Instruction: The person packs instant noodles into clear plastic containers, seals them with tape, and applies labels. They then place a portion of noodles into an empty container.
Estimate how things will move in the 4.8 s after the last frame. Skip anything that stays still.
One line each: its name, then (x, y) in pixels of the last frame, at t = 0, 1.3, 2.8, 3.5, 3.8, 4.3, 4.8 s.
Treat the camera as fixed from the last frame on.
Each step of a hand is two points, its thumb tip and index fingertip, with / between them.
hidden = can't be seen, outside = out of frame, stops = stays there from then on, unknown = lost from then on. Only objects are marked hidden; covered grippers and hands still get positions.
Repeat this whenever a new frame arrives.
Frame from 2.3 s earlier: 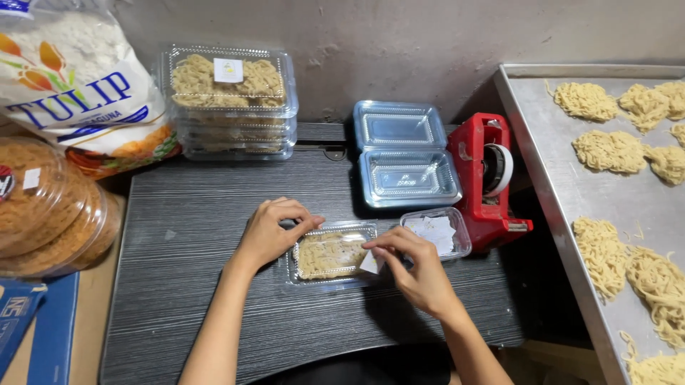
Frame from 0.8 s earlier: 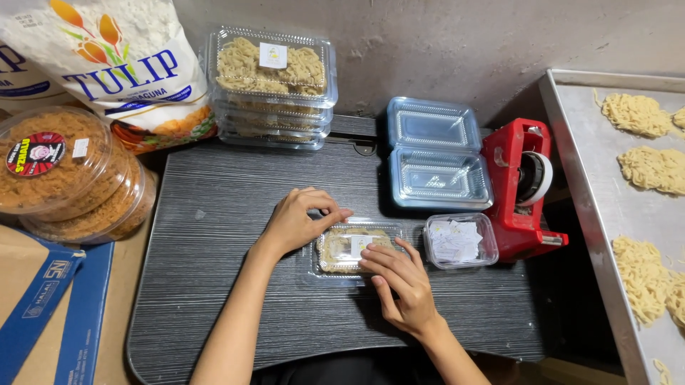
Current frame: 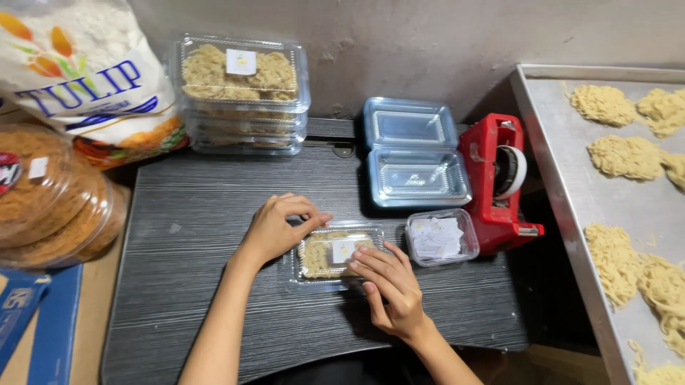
left hand: (330, 220)/(322, 230) (333, 235)/(333, 231) (328, 238)/(332, 229) (329, 237)/(333, 230) (329, 237)/(332, 230) (324, 205)/(333, 196) (503, 190)/(540, 177)
right hand: (368, 282)/(351, 265) (526, 218)/(527, 225) (525, 253)/(530, 246) (529, 239)/(525, 236) (532, 238)/(528, 235) (532, 237)/(525, 237) (519, 242)/(513, 240)

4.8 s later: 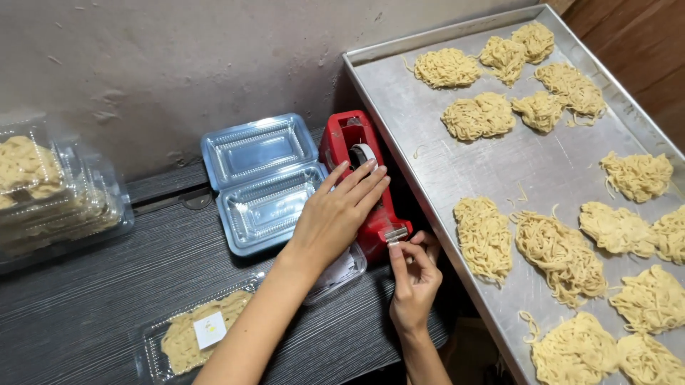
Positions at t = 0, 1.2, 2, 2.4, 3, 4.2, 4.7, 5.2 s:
small white paper label: (210, 329) (210, 329) (210, 329) (210, 329) (210, 329) (210, 329) (215, 310) (196, 306)
piece of clear tape: (395, 243) (393, 242) (404, 282) (288, 319) (181, 310) (187, 309) (194, 308) (181, 309)
left hand: (361, 201)/(389, 177) (369, 207)/(389, 166) (355, 250)/(371, 238) (278, 329)/(280, 318) (174, 313)/(172, 312) (190, 349)/(180, 292) (194, 328)/(181, 294) (168, 315)/(165, 306)
right hand: (395, 248)/(391, 247) (393, 242)/(389, 247) (407, 285)/(393, 283) (301, 318)/(287, 314) (195, 308)/(181, 309) (195, 310)/(201, 306) (203, 307)/(201, 282) (201, 313)/(200, 314)

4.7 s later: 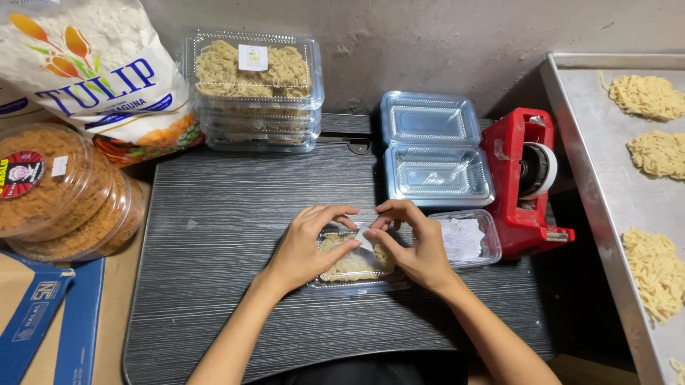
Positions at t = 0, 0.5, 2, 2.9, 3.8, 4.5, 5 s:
small white paper label: (365, 240) (353, 230) (358, 237) (359, 255) stops
piece of clear tape: (363, 229) (355, 225) (359, 234) (354, 244) hidden hidden hidden
left hand: (359, 244)/(358, 213) (346, 225)/(349, 217) (351, 238)/(356, 231) (345, 235)/(349, 220) (356, 260)/(358, 217) (358, 260)/(360, 218) (359, 251)/(363, 241)
right hand: (368, 231)/(375, 210) (368, 235)/(366, 236) (362, 239)/(363, 234) (367, 254)/(378, 195) (371, 245)/(358, 209) (408, 225)/(385, 208) (544, 275)/(526, 268)

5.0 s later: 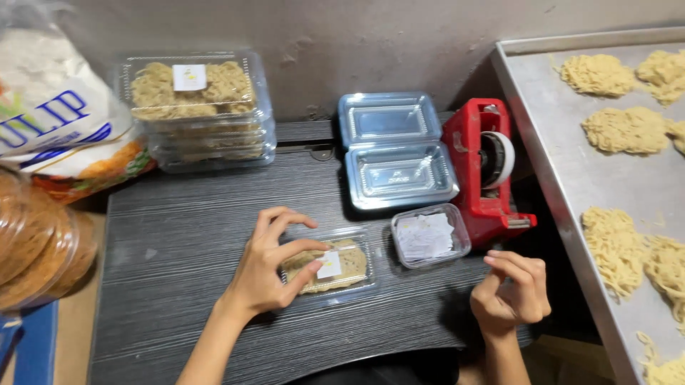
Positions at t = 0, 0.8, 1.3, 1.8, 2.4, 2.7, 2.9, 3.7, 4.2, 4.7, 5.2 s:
piece of clear tape: hidden hidden hidden (523, 217) (524, 224) (522, 226) (522, 228) (518, 227) (521, 230) (519, 255) (389, 248)
left hand: (321, 263)/(326, 252) (523, 212)/(513, 215) (521, 214)/(517, 213) (522, 209)/(520, 204) (521, 217)/(519, 214) (523, 219)/(522, 214) (524, 217)/(522, 215) (522, 218)/(518, 216) (521, 218)/(516, 217) (507, 210)/(500, 192) (385, 250)/(385, 236)
right hand: (509, 264)/(489, 260) (498, 255)/(529, 236) (521, 244)/(544, 226) (528, 221)/(525, 217) (526, 229)/(517, 235) (522, 232)/(513, 237) (522, 235)/(509, 238) (516, 232)/(510, 235) (518, 233)/(512, 238) (522, 262)/(513, 248) (393, 258)/(387, 245)

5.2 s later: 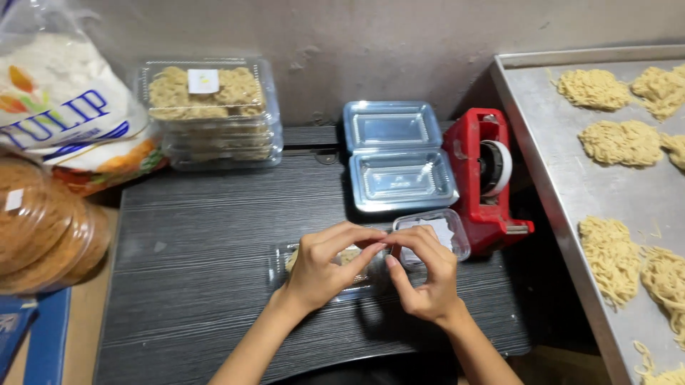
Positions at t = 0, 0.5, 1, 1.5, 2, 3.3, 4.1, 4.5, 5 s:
clear plastic container of noodles: (330, 269) (330, 269) (330, 269) (321, 268) (310, 242) (315, 257) stops
small white paper label: (330, 265) (330, 265) (330, 265) (325, 264) (305, 240) (296, 253) (283, 253) (275, 251) (262, 253)
piece of clear tape: (386, 247) (337, 238) (339, 241) (325, 260) hidden hidden hidden hidden hidden
left hand: (382, 248)/(383, 235) (326, 237)/(322, 233) (329, 249)/(336, 240) (315, 227)/(318, 217) (275, 202)/(282, 214) (309, 242)/(299, 195) (317, 251)/(304, 197) stops
right hand: (390, 257)/(385, 244) (349, 238)/(345, 214) (348, 237)/(346, 238) (323, 301)/(325, 268) (344, 263)/(345, 248) (330, 254)/(319, 245) (330, 258)/(319, 244) (329, 258)/(319, 242) (337, 254)/(318, 245)

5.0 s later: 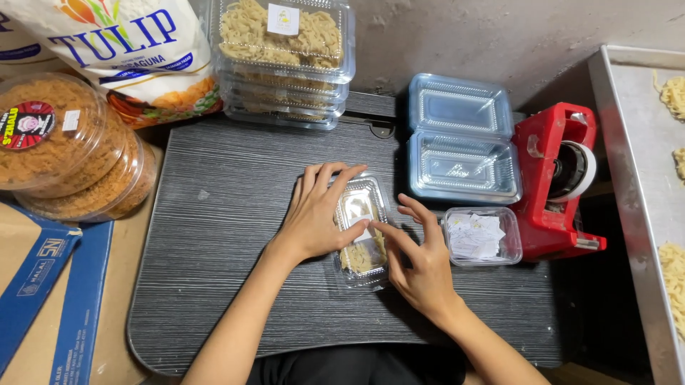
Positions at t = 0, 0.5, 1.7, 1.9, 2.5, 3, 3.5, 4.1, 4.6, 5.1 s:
clear plastic container of noodles: (361, 233) (357, 233) (294, 170) (268, 159) (253, 154) (230, 153) (228, 154) stops
small white paper label: (362, 229) (231, 153) stops
left hand: (367, 226)/(363, 171) (353, 203)/(352, 161) (217, 148)/(240, 164) (241, 154)/(246, 157) (266, 162)/(245, 137) (234, 161)/(212, 132) (228, 164)/(212, 135) (273, 169)/(274, 149) (423, 177)/(409, 154) (436, 190)/(413, 151)
right hand: (391, 236)/(374, 223) (390, 242)/(375, 233) (302, 233)/(327, 174) (280, 239)/(297, 174) (269, 241)/(270, 167) (256, 244)/(246, 172) (258, 244)/(248, 176) (321, 207)/(327, 172) (444, 202)/(441, 190) (450, 199)/(443, 190)

